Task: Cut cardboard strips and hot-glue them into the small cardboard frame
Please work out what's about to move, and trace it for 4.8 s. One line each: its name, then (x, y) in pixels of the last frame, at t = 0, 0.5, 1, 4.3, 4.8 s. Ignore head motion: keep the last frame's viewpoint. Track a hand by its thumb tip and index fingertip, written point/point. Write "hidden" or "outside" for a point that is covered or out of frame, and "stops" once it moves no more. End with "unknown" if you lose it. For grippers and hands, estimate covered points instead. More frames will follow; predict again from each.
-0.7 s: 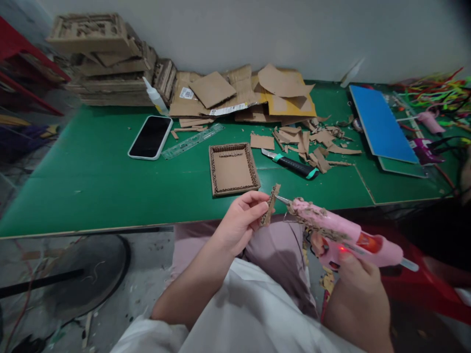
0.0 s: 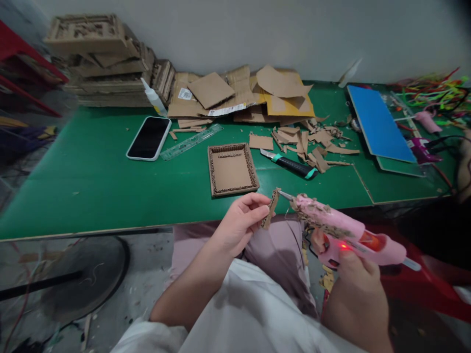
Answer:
corrugated cardboard strip: (272, 208) (271, 208) (270, 205) (263, 197) (262, 197)
left hand: (273, 209)/(267, 206) (272, 208)/(267, 205) (270, 205)/(265, 201) (262, 196)/(257, 192) (263, 197)/(256, 193)

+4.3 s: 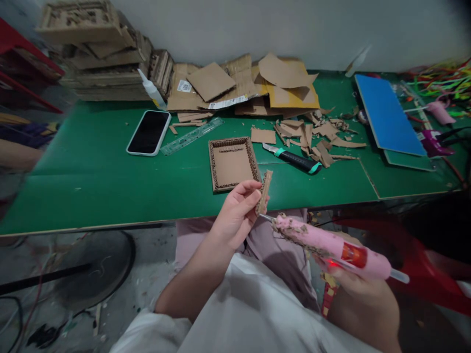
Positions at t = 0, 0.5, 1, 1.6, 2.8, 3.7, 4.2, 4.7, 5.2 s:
pink hot glue gun: hidden hidden (347, 242) (343, 243) (370, 214) (372, 187) (363, 178) (358, 174) (351, 169)
corrugated cardboard strip: (264, 192) (264, 193) (267, 196) (267, 196) (268, 200) (216, 142) (231, 157) (236, 173) (236, 174)
left hand: (264, 191)/(258, 187) (265, 192)/(258, 189) (267, 193)/(262, 191) (268, 193)/(261, 191) (270, 195)/(265, 197) (218, 140)/(212, 140) (234, 158)/(234, 159) (237, 172)/(235, 176) (237, 176)/(238, 178)

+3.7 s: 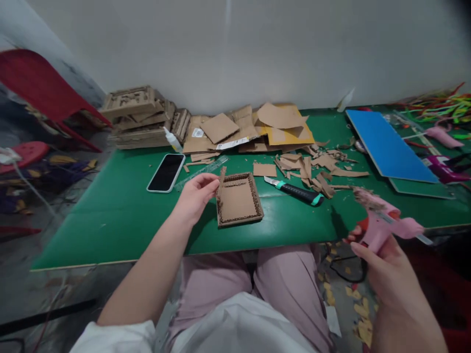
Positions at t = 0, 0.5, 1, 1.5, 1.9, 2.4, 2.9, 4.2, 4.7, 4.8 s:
pink hot glue gun: (383, 220) (375, 207) (368, 204) (360, 201) stops
corrugated cardboard strip: (221, 183) (235, 193) (239, 208) stops
left hand: (222, 183)/(218, 181) (237, 194)/(237, 194) (240, 208)/(239, 211) (241, 211)/(242, 212) (241, 214)/(242, 216) (240, 213)/(242, 217) (240, 212)/(241, 217) stops
right hand: (351, 242)/(362, 226) (362, 223)/(383, 205) unknown

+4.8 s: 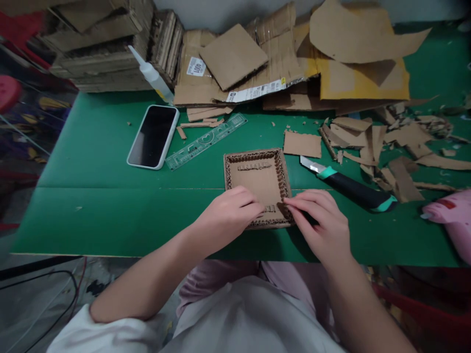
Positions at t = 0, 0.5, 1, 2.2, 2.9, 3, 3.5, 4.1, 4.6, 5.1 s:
left hand: (256, 210)/(263, 212) (261, 214)/(264, 213) (228, 198)/(235, 192) (224, 208)/(229, 203) (226, 210)/(233, 204) (226, 210)/(233, 204) (236, 211)/(240, 207) (250, 213)/(248, 213) (227, 217)/(230, 203) (248, 215)/(248, 211)
right hand: (292, 208)/(285, 201) (292, 208)/(285, 201) (294, 209)/(285, 201) (259, 213)/(258, 212) (257, 211)/(258, 211) (257, 211)/(257, 210) (288, 202)/(283, 199) (272, 209)/(273, 210) (297, 215)/(290, 207) (274, 210)/(272, 210)

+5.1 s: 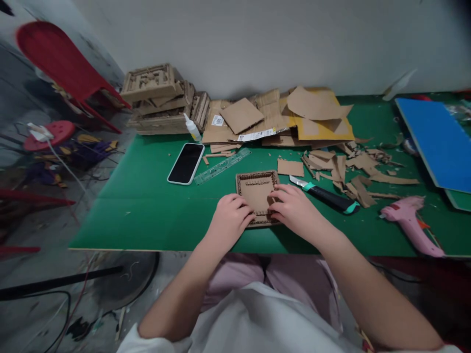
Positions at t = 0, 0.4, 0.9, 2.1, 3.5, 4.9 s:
thin cardboard strip: (218, 155) (218, 155) (218, 155) (229, 161) (225, 175) (225, 175)
thin cardboard strip: (308, 167) (308, 167) (308, 167) (308, 167) (308, 161) (244, 198)
left hand: (255, 214)/(254, 212) (256, 214)/(255, 214) (212, 171)/(213, 167) (230, 167)/(225, 153) (218, 174)/(218, 166) (242, 216)/(246, 212)
right hand: (273, 212)/(272, 212) (270, 211)/(269, 212) (270, 213)/(269, 212) (293, 190)/(292, 194) (314, 167)/(314, 169) (241, 185)/(241, 187)

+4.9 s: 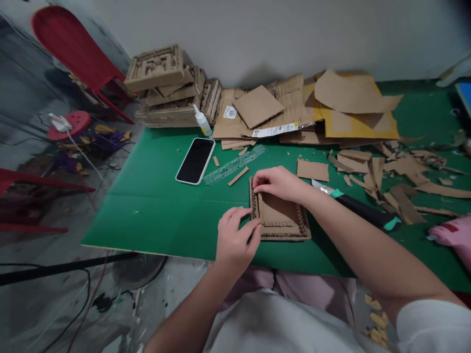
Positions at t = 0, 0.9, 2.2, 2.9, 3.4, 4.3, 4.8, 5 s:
left hand: (256, 225)/(261, 221) (258, 233)/(262, 228) stops
right hand: (255, 189)/(255, 190) (265, 189)/(257, 191) stops

